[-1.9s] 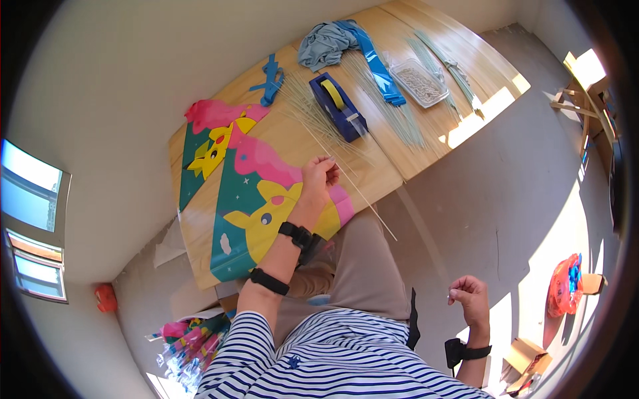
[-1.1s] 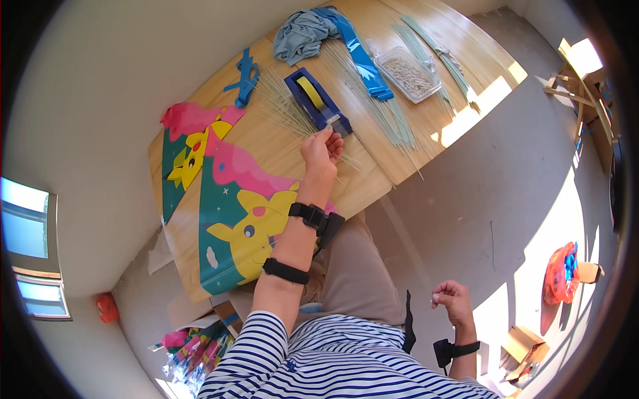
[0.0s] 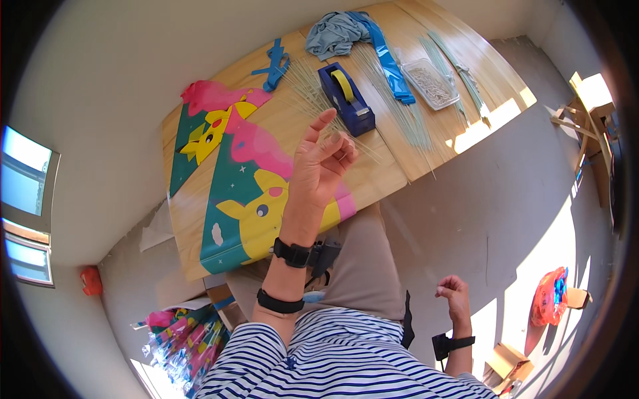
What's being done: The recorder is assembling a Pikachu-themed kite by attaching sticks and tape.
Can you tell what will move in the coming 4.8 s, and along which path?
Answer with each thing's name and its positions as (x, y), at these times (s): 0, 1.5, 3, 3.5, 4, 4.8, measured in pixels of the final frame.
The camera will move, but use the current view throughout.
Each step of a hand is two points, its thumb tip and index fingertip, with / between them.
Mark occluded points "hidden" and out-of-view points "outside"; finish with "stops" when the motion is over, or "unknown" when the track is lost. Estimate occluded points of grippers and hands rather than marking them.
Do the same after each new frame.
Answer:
long clear tape strip: (401, 234) (219, 253) (254, 238) (257, 238) (258, 237) (263, 234)
left hand: (335, 132)/(333, 125) (154, 282)/(151, 281) (201, 259)/(198, 258) stops
right hand: (439, 289)/(441, 285) (329, 203)/(328, 200) (345, 187)/(345, 186) (344, 189)/(343, 188) (344, 189)/(342, 187) (339, 195)/(340, 192)

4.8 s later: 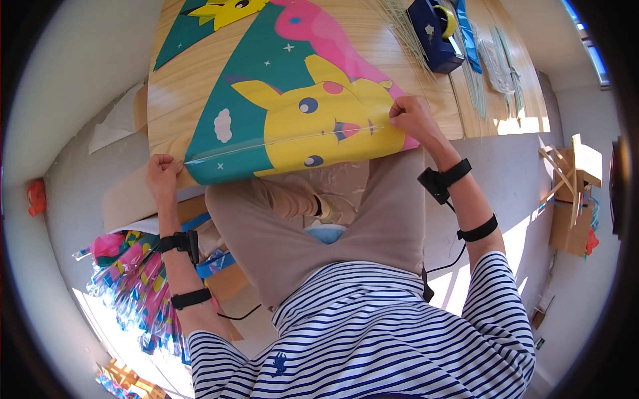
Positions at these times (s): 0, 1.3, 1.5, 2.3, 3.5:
left hand: (178, 163)/(172, 160) (170, 167)/(163, 166) (196, 164)/(186, 154) (276, 186)/(263, 141) (257, 184)/(239, 152)
right hand: (394, 120)/(395, 117) (395, 121)/(402, 117) (391, 117)/(393, 110) (288, 176)/(278, 136) (299, 176)/(297, 134)

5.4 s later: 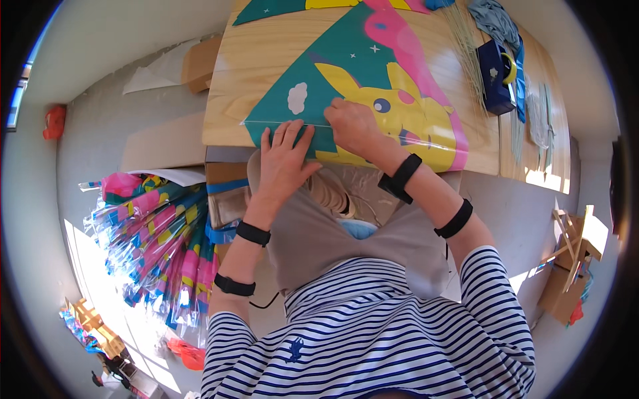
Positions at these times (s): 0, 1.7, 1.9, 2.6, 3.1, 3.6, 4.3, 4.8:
Pikachu kite sheet: (367, 102) (367, 102) (367, 102) (356, 99) (354, 97) (358, 95) stops
long clear tape strip: (324, 126) (324, 126) (324, 126) (329, 127) (323, 128) (331, 127) (339, 127) (337, 128)
left hand: (315, 166)/(309, 129) (287, 156)/(268, 126) (260, 151)/(238, 130) (260, 140)/(257, 146) (254, 128)/(249, 134) (257, 125)/(248, 127) (262, 130)/(234, 123) (256, 132)/(229, 126)
right hand: (342, 123)/(340, 122) (339, 127)/(335, 125) (339, 127)/(335, 124) (338, 126)/(334, 124) (335, 126)/(331, 123) (341, 126)/(336, 122) (272, 105)/(262, 85) (259, 113)/(261, 109)

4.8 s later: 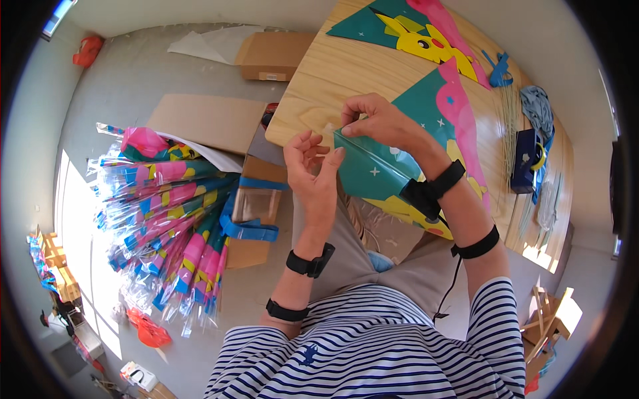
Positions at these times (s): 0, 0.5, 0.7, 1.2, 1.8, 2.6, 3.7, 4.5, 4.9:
Pikachu kite sheet: (424, 148) (425, 147) (425, 148) (426, 149) (430, 154) (470, 195) (508, 226) (410, 201) (420, 197)
thin kite spine stick: (397, 170) (398, 173) (398, 174) (396, 175) (393, 177) hidden (514, 229) (414, 199) (418, 187)
long clear tape strip: (394, 168) (395, 171) (395, 172) (393, 173) hidden hidden hidden (414, 199) (418, 187)
left hand: (341, 149)/(314, 133) (334, 136)/(327, 134) (332, 136)/(328, 136) (333, 139)/(335, 142) (331, 139)/(335, 144) (379, 147)/(369, 115) (454, 82)/(453, 80) (387, 125)/(396, 107) (415, 180)/(432, 154)
right hand: (347, 132)/(349, 129) (345, 136)/(348, 132) (347, 136)/(348, 131) (337, 133)/(341, 132) (346, 120)/(347, 114) (415, 227)/(437, 233) (559, 215)/(565, 205) (489, 181)/(488, 176) (532, 186)/(533, 185)

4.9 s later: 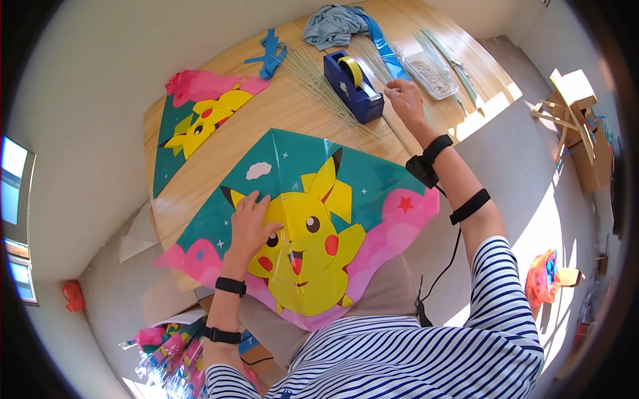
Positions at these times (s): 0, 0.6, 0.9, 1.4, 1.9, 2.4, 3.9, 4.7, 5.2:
Pikachu kite sheet: (298, 231) (298, 231) (298, 231) (298, 231) (298, 231) (298, 231) (299, 214) (306, 235) (307, 236)
thin kite spine stick: (288, 229) (288, 229) (288, 229) (288, 229) (288, 229) (288, 229) (298, 206) (318, 231) (317, 232)
short clear tape piece: hidden hidden hidden hidden (371, 97) (372, 98) (372, 93) (339, 121) (337, 122)
right hand: (384, 90)/(387, 87) (369, 89)/(373, 93) (374, 92)/(377, 96) (388, 103)/(385, 107) (377, 104)/(375, 104) (376, 108)/(376, 108) (382, 94)/(385, 97) (353, 105)/(331, 110) (343, 107)/(322, 108)

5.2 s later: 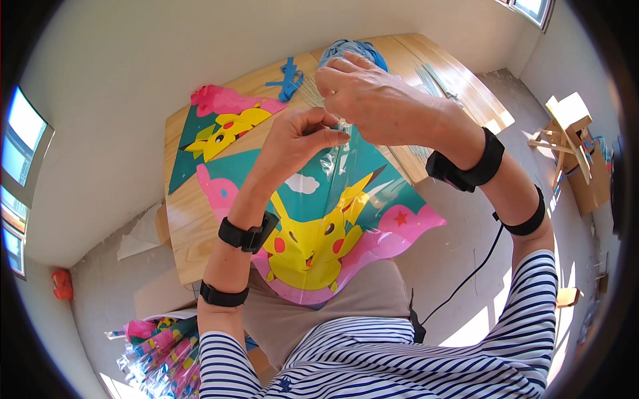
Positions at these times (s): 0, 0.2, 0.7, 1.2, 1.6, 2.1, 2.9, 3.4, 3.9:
Pikachu kite sheet: (315, 219) (314, 220) (315, 222) (315, 220) (315, 220) (316, 221) (316, 221) (313, 221) (315, 179)
thin kite spine stick: (323, 214) (323, 215) (322, 218) (322, 218) (324, 217) (324, 219) (324, 218) (317, 217) (327, 152)
short clear tape piece: (344, 128) (344, 128) (336, 122) (336, 124) (332, 134) (330, 137) (327, 140) (320, 133) hidden
left hand: (342, 137)/(339, 134) (342, 133)/(338, 135) (334, 132)/(328, 141) (330, 136)/(323, 147) (331, 139)/(324, 146) (328, 143)/(324, 146) (320, 138)/(316, 140) (306, 137)/(301, 129) (343, 271)/(337, 227)
right hand: (349, 116)/(335, 117) (346, 120)/(333, 117) (352, 119)/(343, 115) (348, 118)/(344, 91) (340, 133)/(342, 118) (339, 135)/(343, 131) (335, 138)/(338, 137) (333, 136)/(341, 139) (394, 55)/(387, 61)

